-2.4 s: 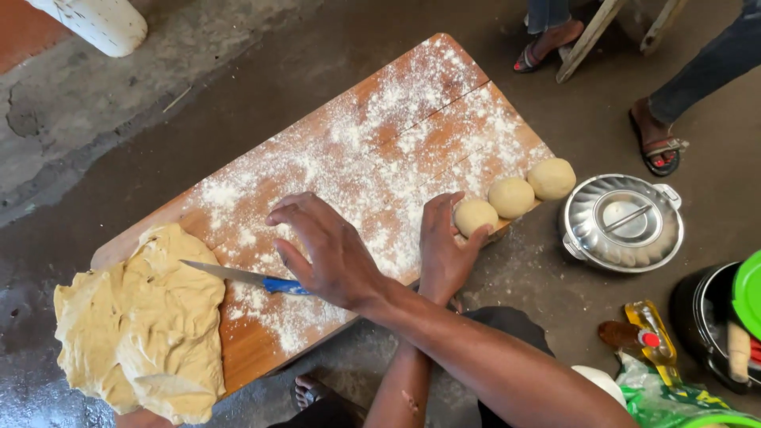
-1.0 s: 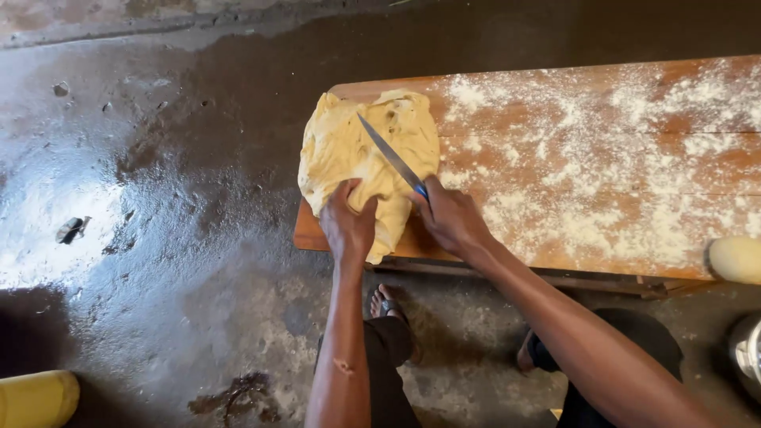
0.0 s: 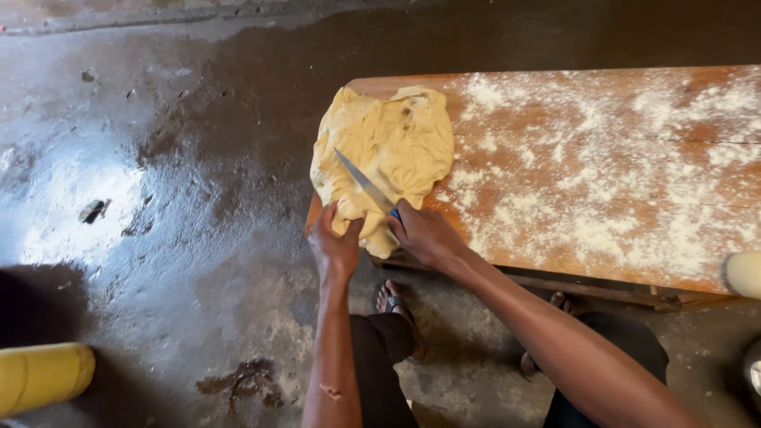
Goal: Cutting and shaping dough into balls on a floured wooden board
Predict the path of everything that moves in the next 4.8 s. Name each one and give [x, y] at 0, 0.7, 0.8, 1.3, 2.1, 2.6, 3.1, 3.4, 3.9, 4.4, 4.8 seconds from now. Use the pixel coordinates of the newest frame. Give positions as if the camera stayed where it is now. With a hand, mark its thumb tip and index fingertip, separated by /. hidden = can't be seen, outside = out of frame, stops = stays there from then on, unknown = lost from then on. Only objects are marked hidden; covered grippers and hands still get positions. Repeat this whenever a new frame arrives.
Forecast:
blue-handled knife: [378, 199] [485, 190] stops
round dough ball: [351, 219] [455, 182] [474, 182] [502, 174] [518, 171] [548, 174] [547, 168] [525, 161] [520, 158] [489, 161] [395, 152]
left hand: [364, 219]/[342, 204] [466, 186]/[449, 139] [481, 184]/[473, 138] [499, 173]/[512, 144] [518, 173]/[525, 145] [560, 183]/[560, 159] [561, 177]/[556, 144] [528, 166]/[534, 136] [524, 162]/[524, 134] [506, 162]/[497, 140] [409, 159]/[392, 133]
right hand: [385, 221]/[401, 221] [465, 205]/[466, 170] [472, 199]/[474, 170] [508, 204]/[516, 174] [532, 187]/[540, 172] [545, 184]/[559, 166] [551, 178]/[565, 157] [536, 180]/[549, 165] [532, 175]/[551, 160] [511, 168]/[517, 165] [472, 156]/[477, 134]

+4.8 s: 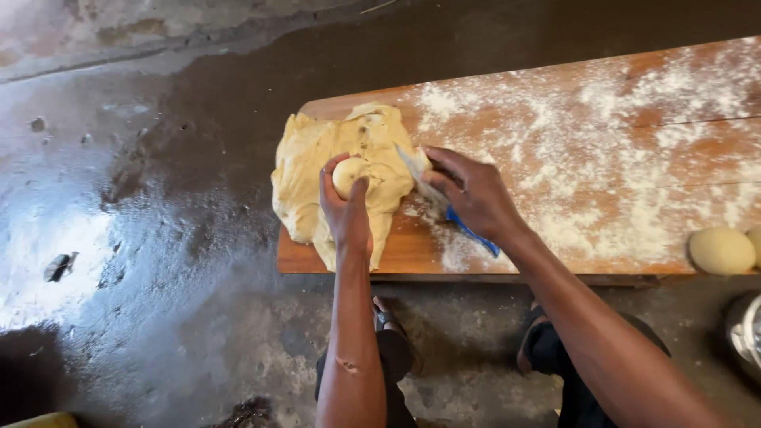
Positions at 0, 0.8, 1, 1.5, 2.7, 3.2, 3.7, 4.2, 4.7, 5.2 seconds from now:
round dough ball: [352, 177] [449, 175] [487, 172] [513, 167] [523, 164] [516, 159] [595, 210] [667, 266] [670, 263] [667, 258]
left hand: [366, 182]/[346, 158] [459, 186]/[467, 151] [497, 175]/[489, 148] [522, 172]/[512, 144] [520, 168]/[520, 140] [505, 154]/[509, 132] [581, 205]/[570, 182] [679, 280]/[655, 230] [668, 295]/[655, 231] [413, 247]/[395, 236]
right hand: [426, 175]/[428, 151] [462, 191]/[470, 170] [491, 176]/[505, 164] [518, 172]/[532, 159] [522, 172]/[537, 152] [516, 180]/[541, 146] [527, 175]/[550, 144] [539, 198]/[546, 174] [529, 192]/[535, 171] [441, 225]/[451, 206]

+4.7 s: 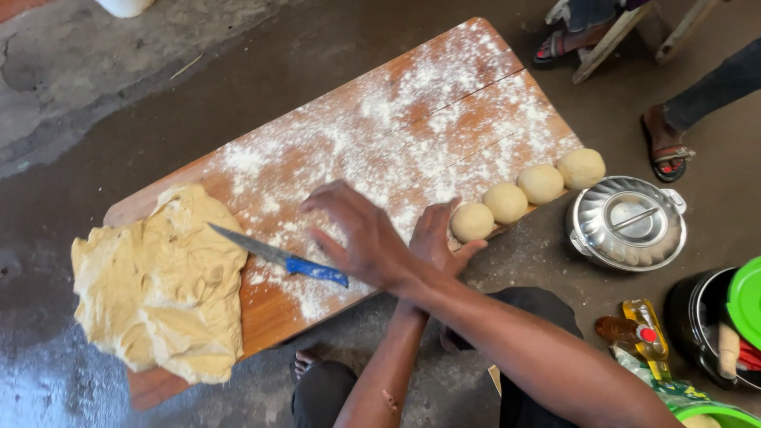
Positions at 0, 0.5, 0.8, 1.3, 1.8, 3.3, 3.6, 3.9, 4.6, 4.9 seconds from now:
blue-handled knife: [277, 256] [280, 255] [238, 285] [197, 362] [253, 312] [249, 275] stops
round dough ball: hidden hidden hidden [227, 364] [222, 396] [291, 216] [270, 228] [302, 210] [304, 204] [285, 218]
left hand: [486, 247]/[456, 199] [258, 315]/[235, 313] [265, 319]/[187, 356] [228, 365]/[225, 361] [234, 405]/[212, 387] [306, 221]/[284, 210] [273, 232]/[252, 199] [319, 217]/[299, 194] [303, 225]/[289, 200] [295, 222]/[284, 204]
right hand: [308, 231]/[305, 209] [290, 272]/[295, 248] [257, 294]/[267, 275] [223, 361]/[235, 341] [280, 317]/[303, 310] [306, 213]/[301, 195] [288, 239]/[297, 221] [312, 207]/[306, 188] [314, 211]/[309, 185] [295, 220]/[288, 196]

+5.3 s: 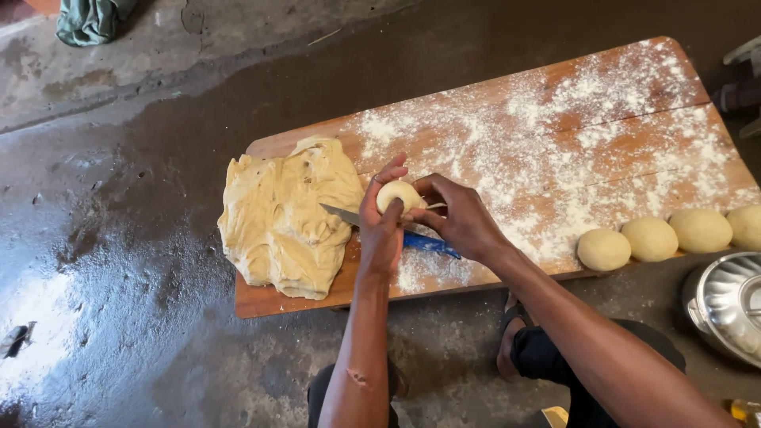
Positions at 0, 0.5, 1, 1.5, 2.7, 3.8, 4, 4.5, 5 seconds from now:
round dough ball: [398, 199] [391, 201] [399, 203] [314, 203] [401, 193] [293, 212] [297, 211] [372, 204] [380, 194]
left hand: [402, 204]/[405, 177] [406, 201]/[401, 184] [408, 193]/[402, 176] [329, 202]/[320, 182] [400, 189]/[398, 175] [300, 211]/[285, 197] [292, 213]/[285, 194] [373, 211]/[367, 178] [380, 196]/[374, 166]
right hand: [404, 215]/[410, 192] [408, 206]/[416, 195] [414, 198]/[418, 197] [370, 218]/[367, 203] [404, 190]/[412, 173] [324, 218]/[317, 198] [337, 225]/[332, 229] [371, 218]/[382, 189] [386, 206]/[396, 183]

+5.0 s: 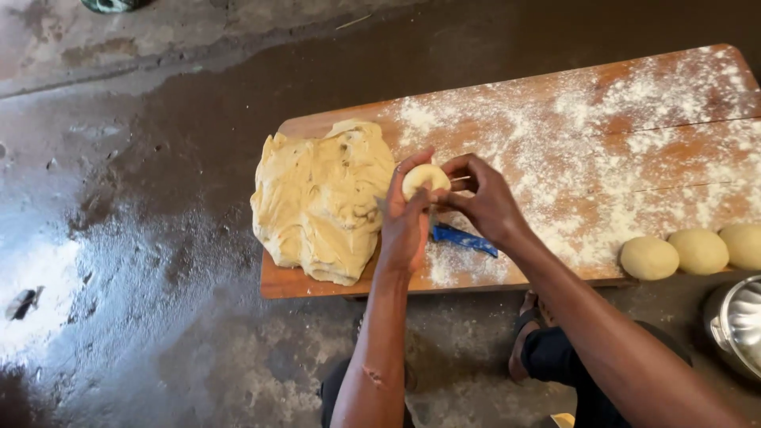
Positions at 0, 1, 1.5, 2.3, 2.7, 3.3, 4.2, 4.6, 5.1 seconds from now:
round dough ball: [426, 183] [386, 189] [404, 181] [311, 204] [321, 197] [399, 216] [427, 182] [429, 176] [398, 191]
left hand: [428, 185]/[424, 154] [389, 185]/[384, 161] [406, 183]/[393, 151] [261, 198]/[298, 177] [290, 184]/[307, 167] [362, 170]/[400, 146] [436, 184]/[423, 156] [436, 181]/[424, 147] [361, 168]/[391, 158]
right hand: [429, 196]/[440, 173] [405, 200]/[414, 175] [414, 191]/[424, 163] [369, 243]/[373, 228] [369, 251]/[368, 236] [412, 226]/[406, 216] [433, 191]/[442, 168] [437, 184]/[451, 164] [414, 214]/[424, 188]

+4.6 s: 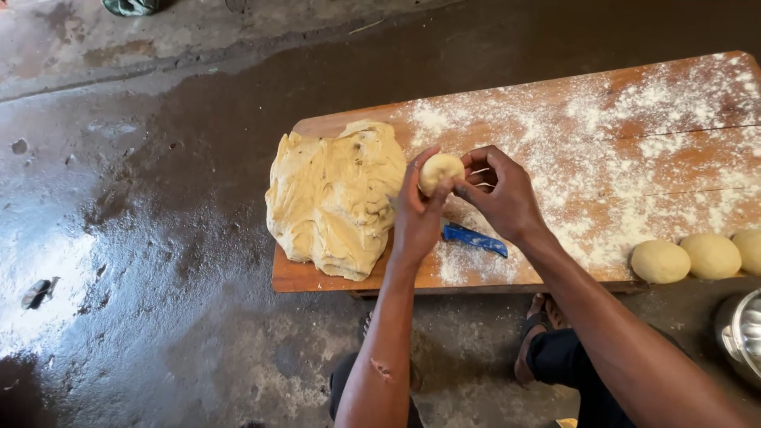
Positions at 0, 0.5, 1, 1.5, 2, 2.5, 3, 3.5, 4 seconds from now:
blue-handled knife: [442, 228] [442, 228] [442, 228] [442, 228] [442, 228] [446, 229] [438, 227] [452, 183] [366, 239]
round dough ball: [441, 174] [411, 188] [454, 179] [575, 261] [597, 261] [610, 261] stops
left hand: [448, 178]/[436, 145] [374, 165]/[404, 157] [431, 162]/[432, 149] [566, 257]/[558, 231] [586, 285]/[587, 245] [598, 302]/[595, 237] [441, 268]/[441, 262] [373, 196]/[347, 175] [327, 237]/[318, 213]
right hand: [449, 182]/[462, 163] [426, 211]/[436, 186] [447, 193]/[465, 157] [481, 214]/[480, 196] [492, 225]/[489, 217] [471, 230]/[472, 222] [458, 251]/[457, 229] [456, 221]/[460, 209] [383, 278]/[392, 259]

